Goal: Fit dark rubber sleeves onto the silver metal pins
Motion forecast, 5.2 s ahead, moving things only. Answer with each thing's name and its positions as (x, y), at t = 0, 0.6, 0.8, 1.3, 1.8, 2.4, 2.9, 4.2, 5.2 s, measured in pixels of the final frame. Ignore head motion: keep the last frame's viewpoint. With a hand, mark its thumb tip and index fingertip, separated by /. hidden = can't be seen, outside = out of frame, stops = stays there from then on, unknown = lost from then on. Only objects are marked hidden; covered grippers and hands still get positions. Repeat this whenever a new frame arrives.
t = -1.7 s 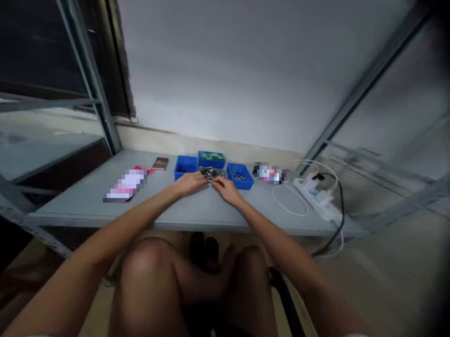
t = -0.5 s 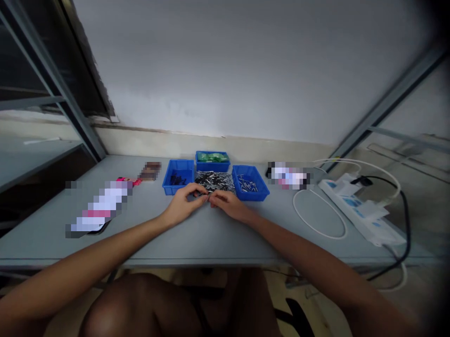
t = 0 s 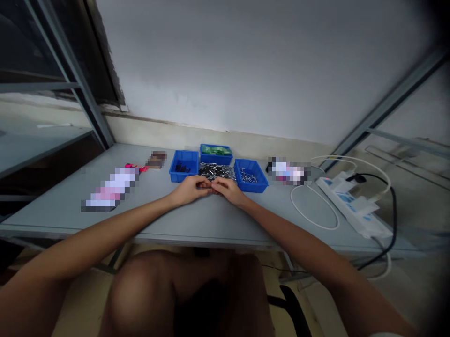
left hand: (211, 189)/(210, 188) (211, 193)/(210, 193) (213, 191)/(214, 190) (209, 190)/(209, 193) (209, 186)/(213, 182) (207, 185)/(210, 184) (209, 184)/(210, 183) (209, 187)/(209, 188) (192, 155)/(193, 153)

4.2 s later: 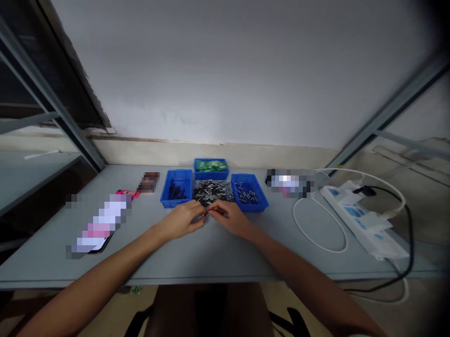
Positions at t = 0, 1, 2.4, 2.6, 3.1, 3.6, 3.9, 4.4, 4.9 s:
dark rubber sleeve: hidden hidden hidden hidden (199, 213) (201, 214) (205, 219) (207, 224) (206, 218)
left hand: (203, 218)/(204, 218) (182, 187)/(184, 183) (201, 217)/(201, 216) (201, 217)/(201, 216) (200, 217)/(200, 215) (202, 216)/(203, 214) (205, 220)/(204, 222) (209, 226)/(209, 229) (210, 221)/(209, 224)
right hand: (211, 212)/(208, 213) (213, 212)/(206, 210) (212, 214)/(214, 215) (211, 213)/(214, 215) (214, 214)/(211, 212) (211, 215)/(208, 213) (212, 224)/(211, 225) (211, 229)/(206, 225) (210, 223)/(207, 219)

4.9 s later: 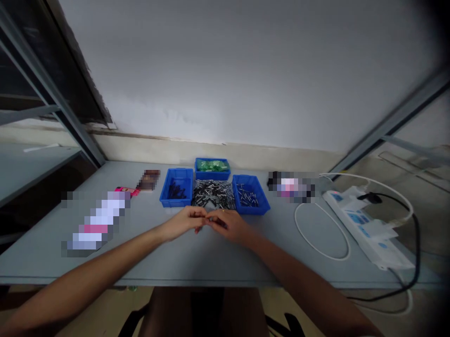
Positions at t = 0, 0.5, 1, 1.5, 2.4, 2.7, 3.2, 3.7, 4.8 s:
silver metal pin: hidden (211, 219) (209, 213) (211, 209) hidden hidden hidden hidden hidden
left hand: (210, 223)/(208, 226) (209, 222)/(207, 226) (205, 218)/(205, 217) (176, 190)/(177, 184) (190, 217)/(192, 213) (196, 217)/(195, 212) (202, 215)/(201, 208) (200, 214)/(199, 206) (203, 214)/(203, 206)
right hand: (209, 225)/(206, 221) (213, 221)/(210, 218) (213, 216)/(210, 214) (216, 213)/(212, 211) (227, 220)/(227, 215) (223, 227)/(225, 223) (209, 214)/(214, 207) (202, 216)/(206, 210) (205, 215)/(205, 213)

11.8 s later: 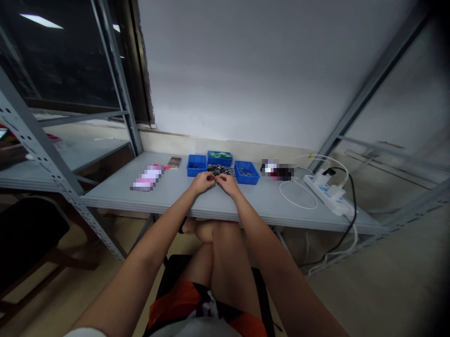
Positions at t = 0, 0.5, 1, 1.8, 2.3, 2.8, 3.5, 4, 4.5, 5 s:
left hand: (214, 181)/(216, 180) (214, 182)/(215, 181) (214, 182)/(215, 181) (215, 184)/(215, 184) (215, 176)/(215, 175) (207, 172)/(208, 170) (211, 181)/(212, 180) (213, 180)/(213, 182) (218, 176)/(219, 177) (219, 180)/(219, 181)

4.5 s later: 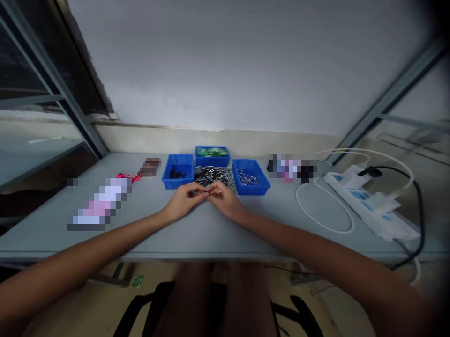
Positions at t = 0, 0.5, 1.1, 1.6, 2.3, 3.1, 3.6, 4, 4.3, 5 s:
dark rubber sleeve: (205, 192) (200, 199) (202, 204) (211, 199) (208, 202) (208, 194) (213, 196) (210, 194) (209, 199) (208, 198)
left hand: (206, 194)/(208, 193) (207, 199)/(209, 200) (209, 203)/(208, 204) (214, 201)/(214, 202) (212, 205)/(208, 207) (210, 197)/(211, 195) (210, 200)/(218, 193) (211, 197)/(213, 196) (213, 202)/(213, 202) (210, 201)/(212, 200)
right hand: (206, 196)/(208, 192) (209, 198)/(211, 202) (210, 200)/(213, 206) (215, 197)/(218, 204) (215, 203)/(214, 200) (219, 194)/(218, 195) (217, 196)/(215, 197) (216, 196)/(213, 198) (214, 200)/(214, 202) (217, 197)/(213, 193)

